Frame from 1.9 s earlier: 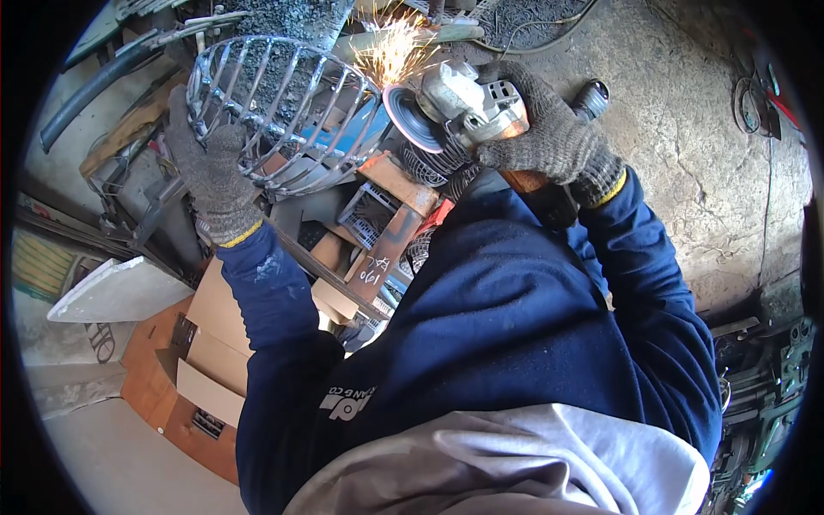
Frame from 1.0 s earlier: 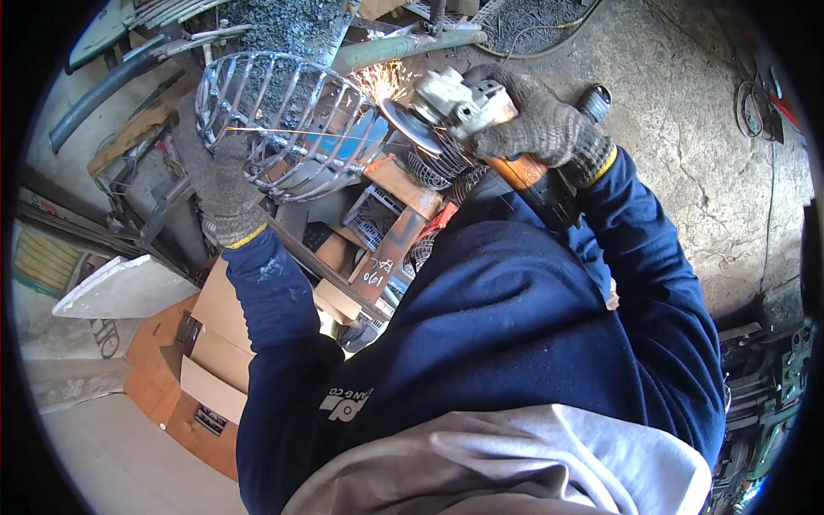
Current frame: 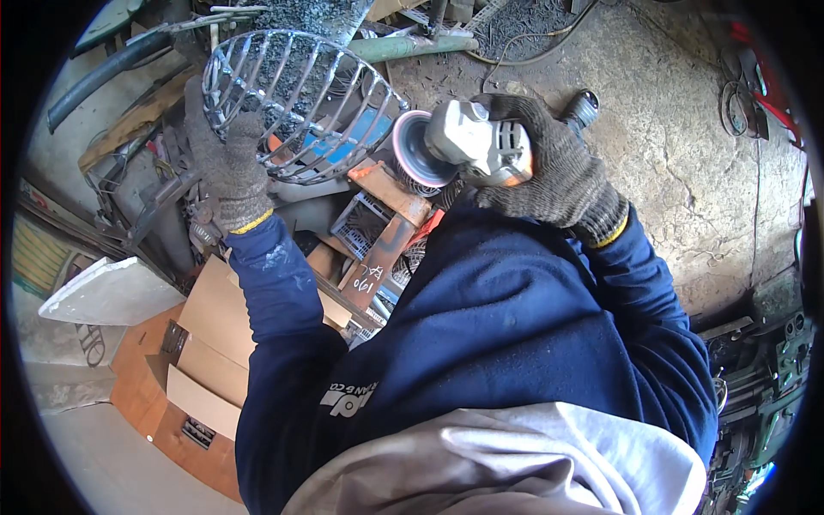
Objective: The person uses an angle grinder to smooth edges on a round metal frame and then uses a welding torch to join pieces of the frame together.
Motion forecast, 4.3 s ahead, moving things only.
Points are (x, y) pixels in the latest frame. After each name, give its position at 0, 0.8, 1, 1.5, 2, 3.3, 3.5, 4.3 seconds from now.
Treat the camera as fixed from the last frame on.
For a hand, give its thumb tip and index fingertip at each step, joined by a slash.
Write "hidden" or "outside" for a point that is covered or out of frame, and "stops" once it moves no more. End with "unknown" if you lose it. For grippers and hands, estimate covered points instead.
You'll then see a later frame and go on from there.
orange angle grinder with black rear grip: (489, 149) (447, 91) (446, 86) (435, 89) (432, 90) (431, 88) (447, 113) (420, 78)
left hand: (250, 116)/(204, 83) (297, 140)/(212, 93) (311, 135)/(210, 102) (318, 138)/(213, 108) (320, 137)/(213, 111) (321, 136)/(216, 108) (320, 136)/(218, 105) (314, 141)/(212, 107)
right hand: (478, 196)/(489, 102) (435, 152)/(454, 33) (431, 147)/(457, 34) (422, 149)/(444, 35) (416, 148)/(436, 38) (424, 149)/(435, 31) (430, 169)/(453, 52) (412, 141)/(417, 29)

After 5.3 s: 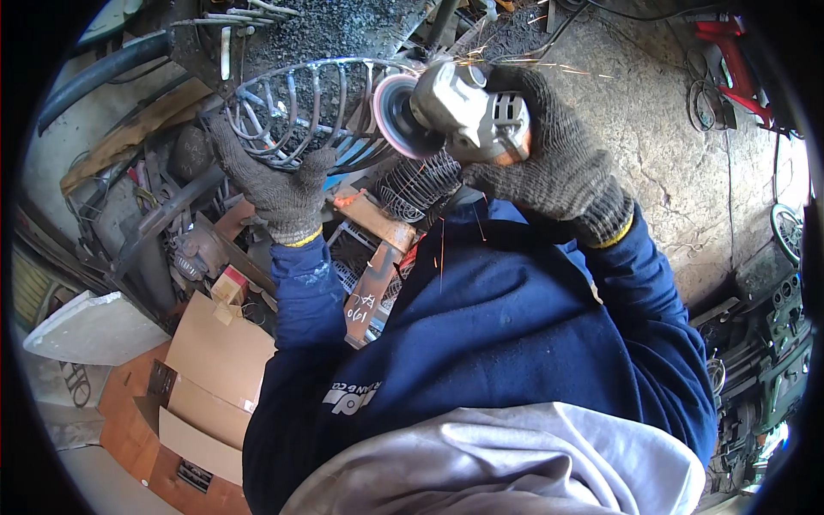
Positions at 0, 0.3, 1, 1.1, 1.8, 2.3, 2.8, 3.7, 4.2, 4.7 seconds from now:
round metal wire cage frame: (317, 113) (317, 115) (320, 115) (319, 116) (310, 115) (307, 116) (301, 116) (300, 115) (291, 121) (298, 118)
orange angle grinder with black rear grip: (482, 121) (479, 115) (505, 125) (497, 119) (449, 100) (443, 100) (415, 104) (388, 93) (384, 92) (339, 89)
left hand: (342, 159)/(219, 120) (334, 160)/(219, 114) (346, 158)/(220, 123) (346, 158)/(223, 123) (355, 132)/(256, 108) (366, 133)/(266, 99) (371, 137)/(256, 99) (369, 136)/(259, 101) (371, 134)/(247, 108) (370, 139)/(237, 116)
right hand: (470, 171)/(489, 68) (467, 166)/(487, 64) (487, 180)/(509, 82) (479, 177)/(505, 69) (435, 179)/(452, 53) (432, 177)/(444, 49) (421, 167)/(400, 40) (404, 170)/(363, 28) (404, 164)/(367, 36) (376, 164)/(313, 44)

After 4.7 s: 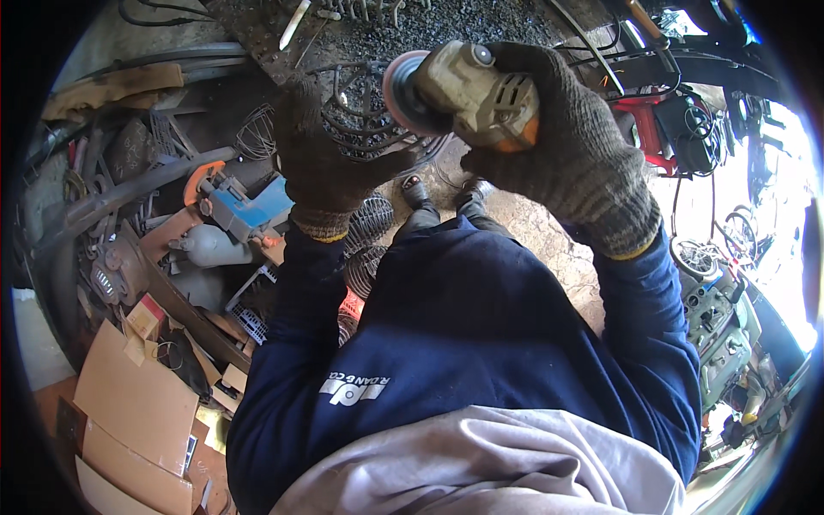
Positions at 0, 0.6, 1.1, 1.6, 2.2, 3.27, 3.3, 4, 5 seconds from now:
round metal wire cage frame: (367, 113) (368, 113) (388, 117) (366, 115) (371, 119) (373, 112) (371, 121) (378, 122) (359, 105)
orange angle grinder with black rear grip: (487, 103) (497, 123) (566, 186) (586, 151) (581, 2) hidden hidden outside hidden
left hand: (414, 155)/(313, 84) (414, 155)/(307, 86) (411, 149)/(329, 67) (370, 121)/(297, 53) (392, 87)/(340, 24) (390, 97)/(331, 27) (389, 99)/(330, 28) (390, 72)/(327, 31) outside
right hand: (477, 165)/(493, 67) (484, 185)/(503, 80) (592, 179)/(559, 140) (624, 132)/(561, 109) (654, 15)/outside unknown

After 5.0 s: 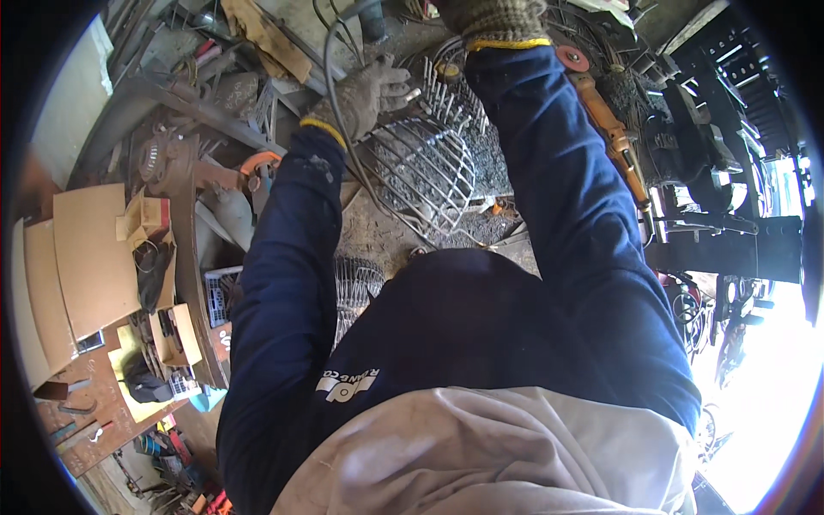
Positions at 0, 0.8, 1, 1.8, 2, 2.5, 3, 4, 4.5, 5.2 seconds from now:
round metal wire cage frame: (415, 174) (415, 174) (415, 174) (415, 174) (415, 174) (415, 174) (421, 175) (424, 193) (478, 198) (453, 182)
left hand: (398, 57)/(403, 67) (387, 64)/(410, 74) (385, 57)/(408, 67) (373, 71)/(395, 77) (373, 63)/(393, 69) (403, 72)/(418, 80) (393, 74)/(411, 82) (365, 110)/(357, 107) (448, 181)/(426, 122) (377, 144)/(380, 138)
right hand: outside (455, 4)/(434, 6) (454, 5)/(438, 8) (442, 12)/(435, 17) (436, 13)/(432, 18) (429, 77)/(465, 38) (420, 189)/(457, 138) (435, 194)/(442, 140) (493, 193)/(488, 153) (592, 187)/(593, 158)

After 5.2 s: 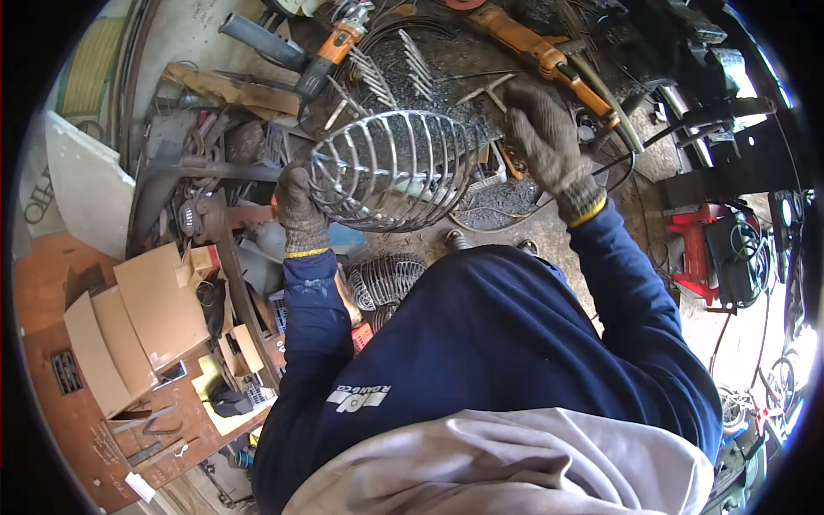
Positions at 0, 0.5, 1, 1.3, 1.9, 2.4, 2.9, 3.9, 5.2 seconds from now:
round metal wire cage frame: (394, 170) (386, 143) (387, 133) (390, 129) (380, 124) (383, 133) stops
left hand: (296, 172)/(308, 162) (285, 119)/(308, 108) (338, 79)/(346, 88) (332, 75)/(322, 71) (311, 123)/(301, 98) (279, 3)/(281, 2) outside stops
right hand: (494, 124)/(501, 90) (439, 170)/(453, 118) (444, 168)/(492, 132) (438, 181)/(470, 127) (440, 174)/(473, 141) (432, 170)/(454, 154) (422, 169)/(441, 151) (425, 165)/(446, 150) (434, 158)/(444, 141)

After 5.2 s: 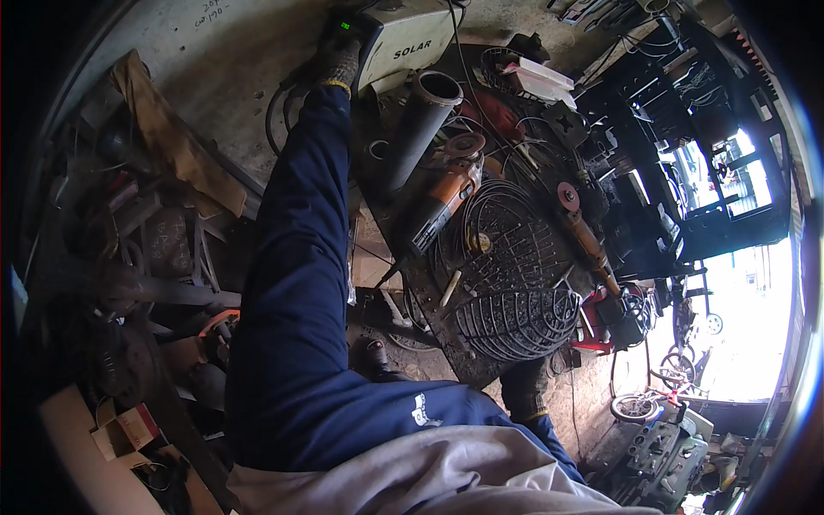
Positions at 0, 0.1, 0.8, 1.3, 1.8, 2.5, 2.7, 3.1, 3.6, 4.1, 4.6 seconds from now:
round metal wire cage frame: (518, 322) (518, 322) (518, 322) (518, 322) (518, 322) (518, 322) (518, 322) (527, 306) (524, 318) (469, 340) (485, 343)
black welding electrode holder: hidden hidden hidden hidden hidden (656, 263) (664, 265) (672, 340) (651, 401) (623, 404) (591, 382)
left hand: (361, 35)/(348, 35) (363, 35)/(351, 35) (358, 43)/(346, 40) (347, 40)/(335, 42) (442, 199)/(432, 158) (531, 298)/(508, 261) (529, 293)/(506, 260) (534, 273)/(515, 242) (546, 286)/(510, 281) (484, 289)/(467, 279) (506, 284)/(466, 279)
right hand: (544, 337)/(531, 316) (546, 338)/(533, 317) (544, 342)/(531, 322) (529, 343)/(523, 327) (575, 352)/(560, 348) (642, 261)/(638, 266) (652, 267)/(649, 271) (662, 332)/(669, 328) (641, 398)/(646, 393) (610, 397)/(616, 383) (583, 390)/(583, 365)

